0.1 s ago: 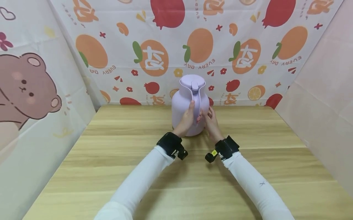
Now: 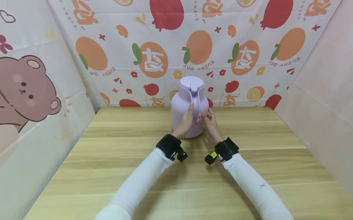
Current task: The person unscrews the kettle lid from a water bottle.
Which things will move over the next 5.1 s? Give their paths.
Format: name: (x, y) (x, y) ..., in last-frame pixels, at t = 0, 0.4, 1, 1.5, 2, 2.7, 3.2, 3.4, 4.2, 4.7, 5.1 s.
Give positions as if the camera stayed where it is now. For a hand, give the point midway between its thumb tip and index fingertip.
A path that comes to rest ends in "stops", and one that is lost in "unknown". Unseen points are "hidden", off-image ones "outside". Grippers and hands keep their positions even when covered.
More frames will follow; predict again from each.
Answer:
lavender kettle: (190, 111) (189, 113) (188, 115) (187, 117) (187, 118) (186, 120) (186, 121) (186, 122) (185, 125) stops
lavender kettle lid: (191, 82) (191, 84) (190, 87) (189, 88) (188, 89) (187, 91) (187, 92) (187, 93) (186, 95) stops
left hand: (187, 110) (186, 112) (185, 116) (184, 118) (183, 121) (181, 123) (181, 125) (181, 126) (182, 130) (181, 132) (181, 134)
right hand: (196, 109) (195, 111) (195, 114) (195, 116) (194, 117) (194, 119) (194, 121) (194, 122) (194, 124) (193, 126) (194, 128)

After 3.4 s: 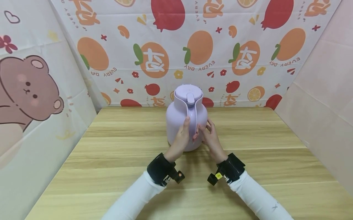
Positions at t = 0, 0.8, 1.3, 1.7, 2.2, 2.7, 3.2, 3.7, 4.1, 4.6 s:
lavender kettle: (187, 122) (186, 124) (186, 126) (186, 127) (186, 128) (186, 130) (186, 132) stops
lavender kettle lid: (188, 93) (188, 95) (188, 97) (188, 98) (187, 99) (187, 100) (187, 102) stops
left hand: (183, 126) (183, 129) (183, 132) (183, 133) (183, 135) (182, 137) (182, 141) (181, 144) (183, 143) (169, 112)
right hand: (195, 122) (195, 124) (195, 126) (195, 127) (195, 129) (195, 130) (195, 132) (196, 135) (196, 134) (190, 135)

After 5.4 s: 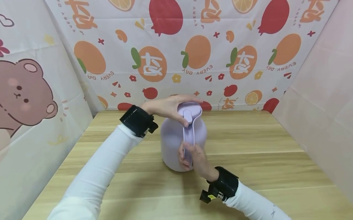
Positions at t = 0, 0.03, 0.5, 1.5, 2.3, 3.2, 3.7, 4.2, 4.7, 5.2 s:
left hand: (186, 114) (186, 114) (186, 114) (187, 112) (188, 112) (179, 111) (180, 111) (181, 112) stops

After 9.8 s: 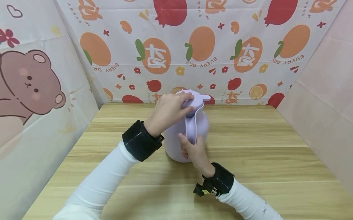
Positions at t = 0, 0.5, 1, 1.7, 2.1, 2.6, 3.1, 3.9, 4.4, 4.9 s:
left hand: (185, 103) (186, 102) (175, 101) (175, 102) (177, 103) (180, 104) (182, 104) (172, 98) (171, 100) (173, 102)

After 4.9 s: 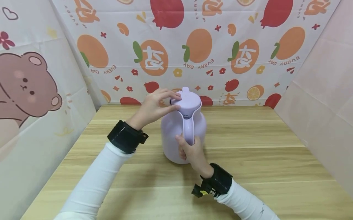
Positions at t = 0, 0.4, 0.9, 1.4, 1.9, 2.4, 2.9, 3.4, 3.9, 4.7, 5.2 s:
left hand: (170, 104) (171, 105) (172, 105) (175, 106) (176, 106) (172, 105) (175, 105) (177, 105) (182, 106) (183, 106) (168, 104)

